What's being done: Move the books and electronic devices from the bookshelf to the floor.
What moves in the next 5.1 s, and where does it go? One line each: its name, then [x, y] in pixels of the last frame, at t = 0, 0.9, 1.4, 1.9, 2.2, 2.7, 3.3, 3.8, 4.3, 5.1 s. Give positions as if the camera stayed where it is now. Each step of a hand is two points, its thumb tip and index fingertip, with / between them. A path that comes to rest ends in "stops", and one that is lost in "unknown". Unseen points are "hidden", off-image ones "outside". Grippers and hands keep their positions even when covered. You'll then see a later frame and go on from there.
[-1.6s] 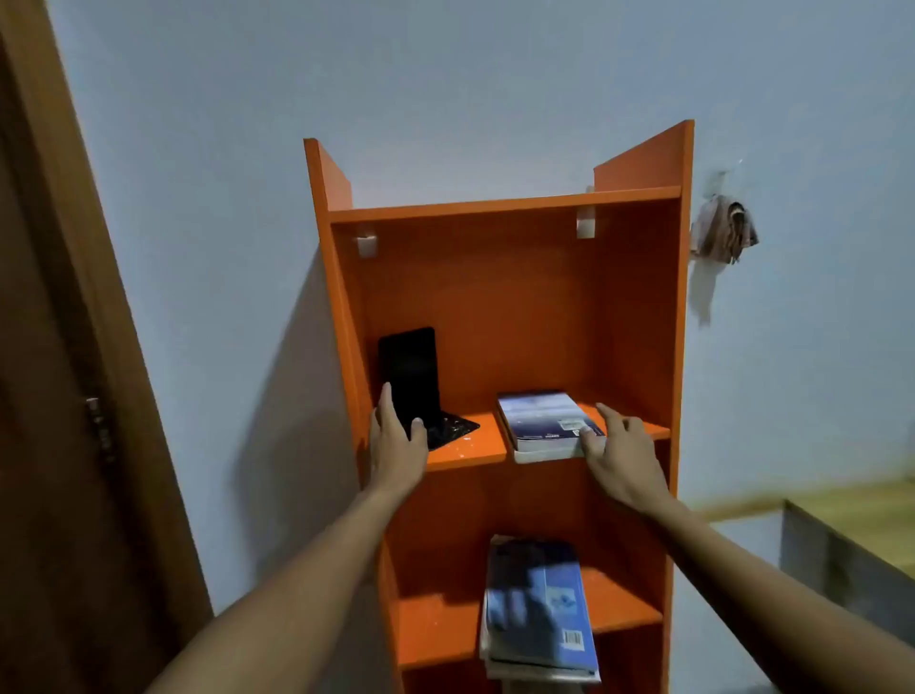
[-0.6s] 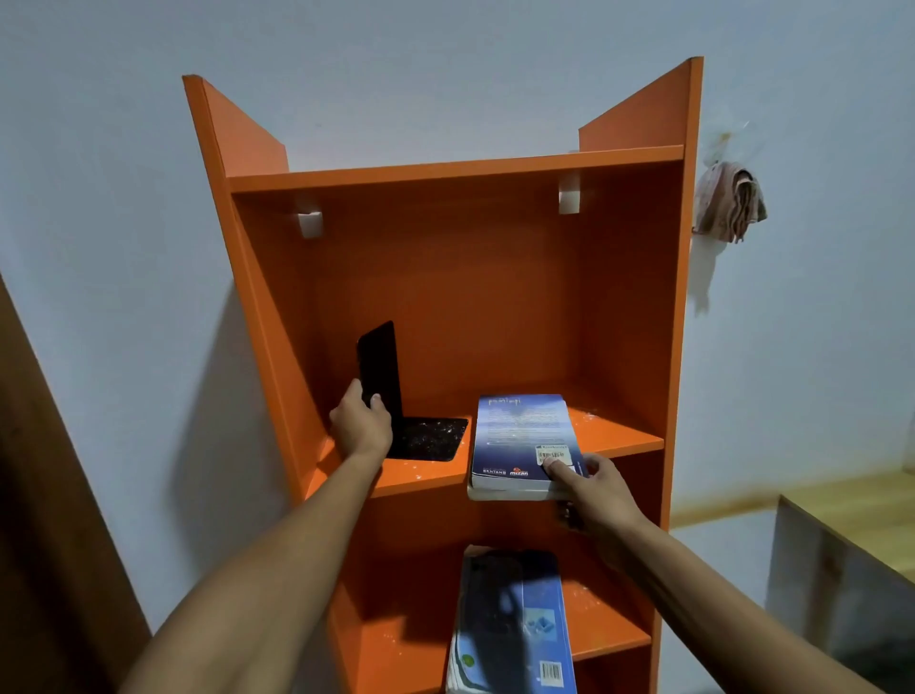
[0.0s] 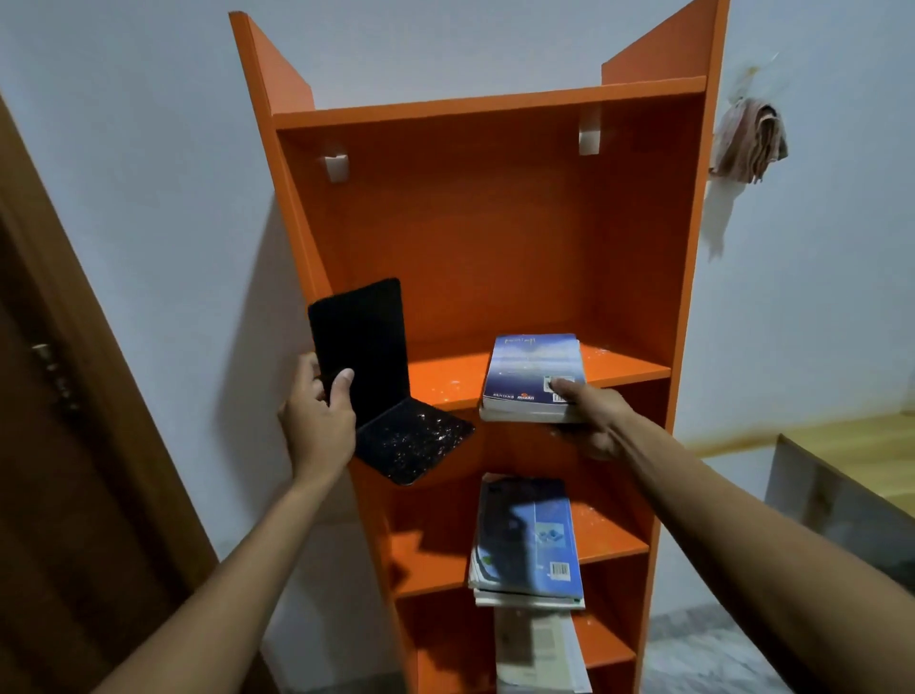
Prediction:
black L-shaped stand: [379, 393] outside outside outside outside outside stops
purple-blue paperback book: [533, 375] [422, 647] outside outside outside outside stops
stack of light blue textbooks: [526, 541] [526, 541] [526, 541] [526, 541] [526, 541] [526, 541] [526, 541] [510, 528] [532, 573] outside
stack of beige and white books: [539, 651] [539, 651] [539, 651] [539, 651] [539, 651] [539, 651] [539, 651] [534, 644] outside outside
left hand: [345, 369]/[340, 369] outside outside outside outside outside [512, 689]/[476, 667] [532, 680]/[494, 664] outside outside
right hand: [545, 386]/[551, 392] [461, 684]/[457, 644] outside outside outside outside [603, 621]/[609, 593] [551, 581]/[553, 578] [559, 628]/[554, 617] outside

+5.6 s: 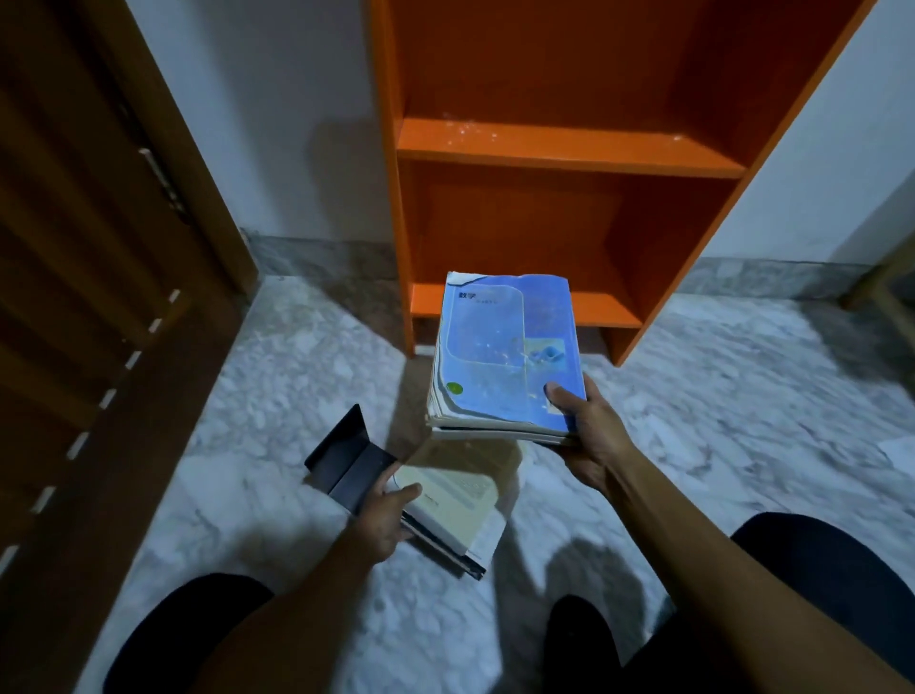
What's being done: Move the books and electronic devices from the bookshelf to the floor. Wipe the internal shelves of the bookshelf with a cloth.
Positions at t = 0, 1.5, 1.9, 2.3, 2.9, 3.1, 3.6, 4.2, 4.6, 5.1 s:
stack of light blue textbooks: [508, 355] [541, 280] hidden hidden hidden hidden hidden hidden hidden hidden
stack of beige and white books: [457, 501] [423, 322] hidden hidden hidden hidden hidden hidden hidden hidden
left hand: [422, 491]/[413, 467] outside/[481, 42] unknown
right hand: [546, 389]/[549, 363] [689, 145]/[696, 153] unknown

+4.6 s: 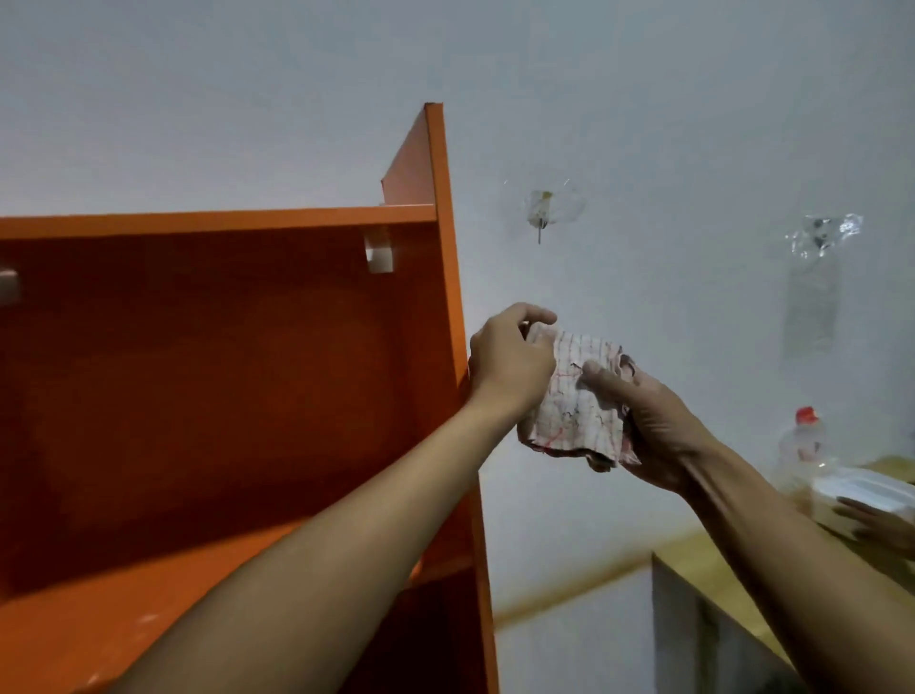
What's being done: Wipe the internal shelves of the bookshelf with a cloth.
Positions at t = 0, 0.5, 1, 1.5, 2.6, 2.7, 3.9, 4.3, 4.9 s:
pale striped cloth: [579, 396] [361, 585] [311, 525] [389, 481] [380, 474] [371, 480] [262, 493] [147, 522] [3, 601]
left hand: [540, 329]/[555, 317] [288, 557]/[301, 549] [264, 491]/[260, 506] [97, 616]/[113, 603] outside/[48, 635] outside/[51, 635] unknown
right hand: [579, 362]/[563, 364] [361, 545]/[343, 552] [256, 590]/[281, 500] [402, 511]/[379, 458] [381, 491]/[378, 472] [371, 499]/[371, 503] [259, 523]/[265, 507] [126, 551]/[145, 536] outside

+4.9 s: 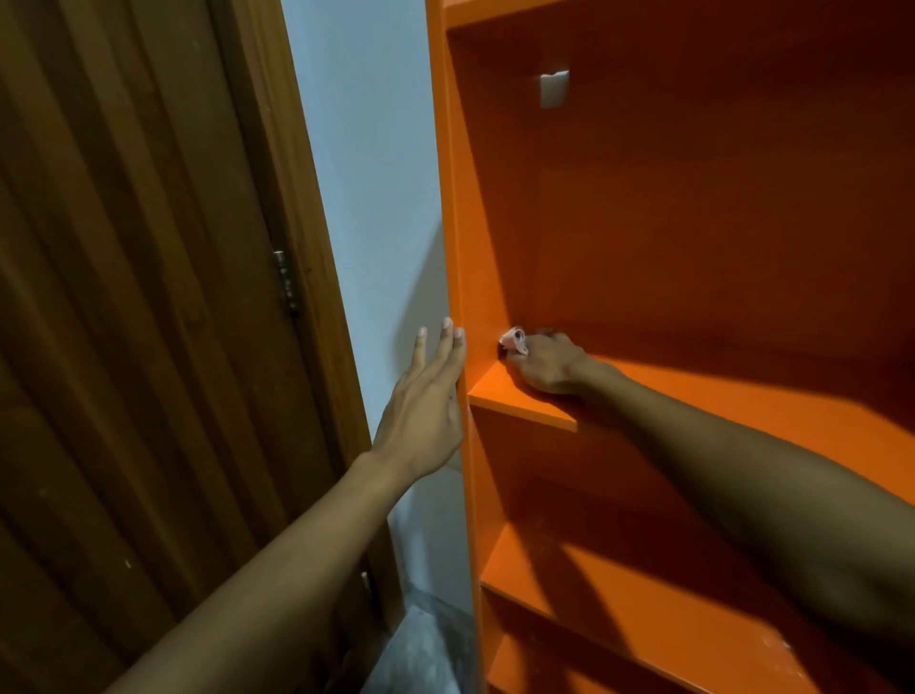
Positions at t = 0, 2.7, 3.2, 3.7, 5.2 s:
pale striped cloth: [516, 342] [766, 597] [586, 647] [663, 543] [515, 548]
left hand: [459, 388]/[455, 321] [567, 620]/[539, 582] [536, 619]/[527, 584] [496, 612]/[479, 549] [473, 587]/[464, 533]
right hand: [504, 358]/[505, 363] [765, 621]/[760, 633] [618, 688]/[572, 636] [656, 564]/[653, 531] [502, 572]/[502, 539]

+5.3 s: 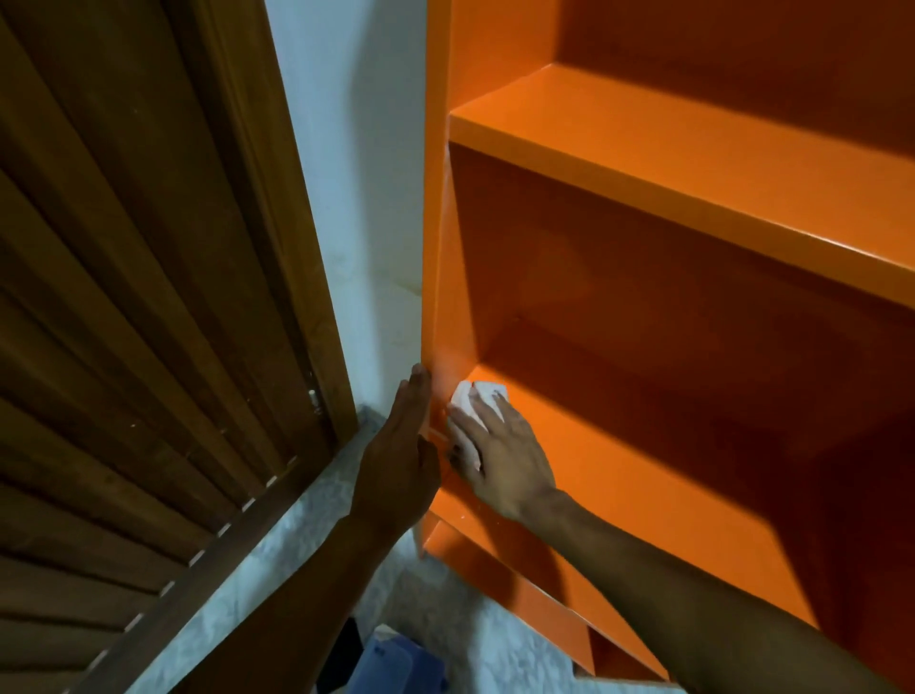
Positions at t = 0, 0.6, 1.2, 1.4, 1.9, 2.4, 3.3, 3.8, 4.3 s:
pale striped cloth: [475, 415] [587, 510] [724, 625] outside [645, 610] [521, 578] [537, 564] [542, 503] [457, 541]

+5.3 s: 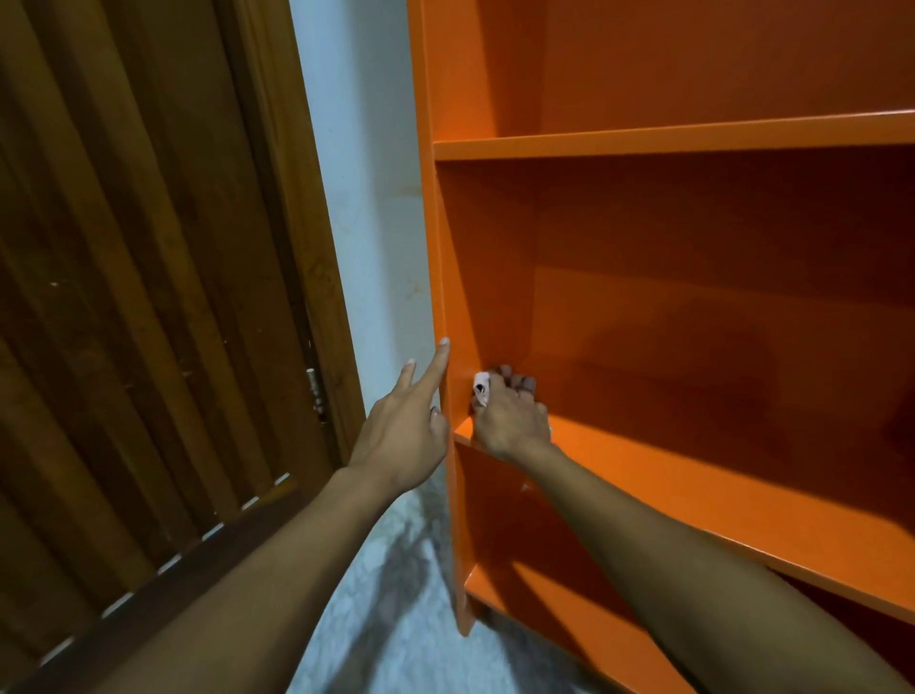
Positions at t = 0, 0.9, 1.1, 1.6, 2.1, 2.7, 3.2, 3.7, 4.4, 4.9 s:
pale striped cloth: [489, 386] [653, 541] [783, 599] outside outside [656, 658] outside [685, 590] [543, 570] [530, 506]
left hand: [441, 401]/[443, 331] [490, 468]/[472, 399] [527, 527]/[510, 449] [601, 662]/[587, 580] [590, 658]/[555, 625] [538, 643]/[523, 617] [537, 644]/[521, 613] [528, 631]/[516, 592] [471, 588]/[455, 551] [457, 585]/[454, 527]
right hand: [479, 403]/[494, 383] [693, 592]/[641, 546] [841, 650]/[758, 589] outside/[799, 681] outside/[723, 671] [669, 672]/[647, 656] outside [671, 606]/[672, 575] [562, 588]/[538, 565] [507, 520]/[514, 494]

